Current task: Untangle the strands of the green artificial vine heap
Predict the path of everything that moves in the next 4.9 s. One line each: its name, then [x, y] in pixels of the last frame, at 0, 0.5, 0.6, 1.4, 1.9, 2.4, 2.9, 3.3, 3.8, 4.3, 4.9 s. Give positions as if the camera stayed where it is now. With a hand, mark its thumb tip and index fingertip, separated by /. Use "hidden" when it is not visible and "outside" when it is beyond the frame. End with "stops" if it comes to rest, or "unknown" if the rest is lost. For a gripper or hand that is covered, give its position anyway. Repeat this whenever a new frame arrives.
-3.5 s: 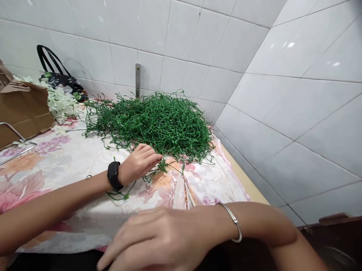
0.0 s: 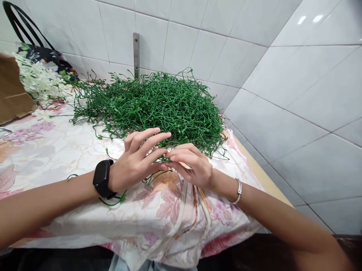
small tangle of green artificial vine strands: [160, 163] [161, 167] [162, 166] [160, 169] [162, 167] [155, 179] [162, 165] [158, 161] [159, 161] [161, 164] [163, 165]
left hand: [167, 165]/[167, 153] [164, 158]/[164, 156] [165, 158]/[162, 157] [162, 163]/[164, 160] [165, 163]/[169, 158] [167, 169]/[163, 169] [164, 160]/[161, 159] [163, 155]/[163, 146] [169, 166]/[169, 143] [163, 155]/[165, 152] [163, 156]/[164, 157]
right hand: [171, 164]/[172, 161] [173, 157]/[165, 151] [173, 157]/[164, 151] [173, 161]/[165, 162] [173, 156]/[168, 156] [168, 165]/[169, 166] [175, 149]/[175, 151] [169, 159]/[165, 153] [169, 161]/[166, 158] [170, 155]/[168, 153] [173, 154]/[165, 154]

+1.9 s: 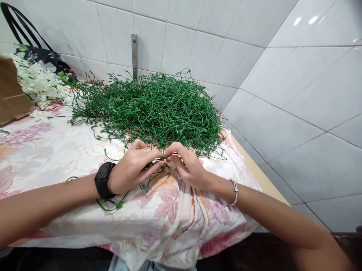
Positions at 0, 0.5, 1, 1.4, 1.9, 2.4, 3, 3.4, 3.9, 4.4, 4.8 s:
small tangle of green artificial vine strands: [159, 167] [153, 179] [160, 165] [156, 161] [157, 161] [159, 164] [161, 165] [158, 165] [165, 166] [158, 159] [158, 160]
left hand: [163, 163]/[167, 158] [165, 169]/[161, 169] [161, 160]/[159, 159] [161, 155]/[161, 146] [166, 165]/[166, 143] [160, 155]/[163, 152] [161, 156]/[162, 157] [160, 158]/[161, 159] [159, 168]/[162, 171] [159, 150]/[161, 139] [164, 167]/[169, 148]
right hand: [171, 156]/[166, 156] [166, 165]/[166, 166] [173, 149]/[173, 151] [167, 160]/[163, 153] [167, 161]/[164, 158] [168, 155]/[166, 153] [171, 154]/[163, 154] [167, 164]/[164, 163] [185, 150]/[192, 165] [167, 160]/[161, 151] [165, 162]/[164, 157]

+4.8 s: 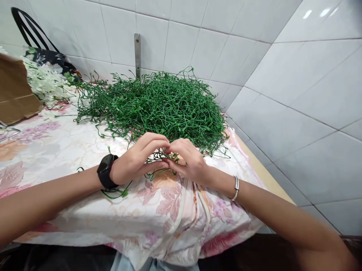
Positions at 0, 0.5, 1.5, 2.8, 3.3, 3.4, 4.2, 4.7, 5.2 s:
left hand: [167, 164]/[172, 146] [164, 160]/[165, 150] [164, 157]/[165, 153] [162, 155]/[167, 159] [164, 152]/[162, 146] [164, 152]/[161, 146] [162, 153]/[159, 146] [164, 154]/[161, 149] [161, 150]/[161, 148]
right hand: [167, 160]/[166, 154] [170, 159]/[172, 159] [170, 153]/[166, 152] [171, 152]/[168, 158] [181, 139]/[176, 137] [182, 138]/[178, 132] [170, 153]/[165, 151] [172, 148]/[165, 148] [173, 147]/[167, 146]

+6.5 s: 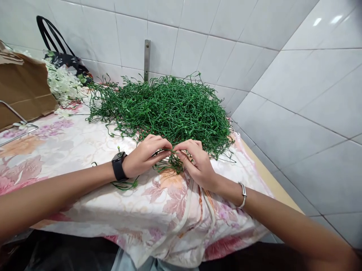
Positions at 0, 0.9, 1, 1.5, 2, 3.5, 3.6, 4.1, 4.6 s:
small tangle of green artificial vine strands: [173, 161] [171, 164] [171, 164] [172, 161] [168, 154] [169, 163] [168, 164] [170, 165] [173, 159]
left hand: [171, 153]/[172, 153] [171, 160]/[167, 163] [169, 159]/[165, 161] [160, 154]/[160, 157] [157, 134]/[159, 137] [173, 163]/[171, 156] [173, 162]/[171, 156] [172, 165]/[165, 165] [168, 155]/[165, 158]
right hand: [178, 153]/[174, 152] [177, 166]/[182, 169] [176, 167]/[183, 172] [181, 165]/[193, 174] [190, 146]/[188, 146] [176, 162]/[175, 159] [176, 162]/[175, 161] [174, 163]/[182, 170] [184, 150]/[191, 161]

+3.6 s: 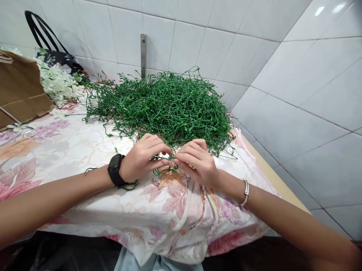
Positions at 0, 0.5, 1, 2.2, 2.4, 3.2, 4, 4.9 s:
small tangle of green artificial vine strands: [168, 163] [170, 163] [173, 158] [167, 150] [167, 150] [170, 158] [168, 156] [170, 161]
left hand: [173, 161]/[170, 155] [172, 163]/[165, 163] [168, 153]/[165, 156] [149, 125]/[148, 126] [145, 120]/[145, 119] [168, 154]/[174, 129] [165, 149]/[169, 131] [168, 157]/[165, 152]
right hand: [176, 161]/[175, 159] [174, 161]/[183, 169] [185, 148]/[192, 159] [187, 139]/[186, 138] [188, 139]/[186, 138] [175, 153]/[174, 145] [177, 155]/[173, 148] [180, 153]/[183, 154]

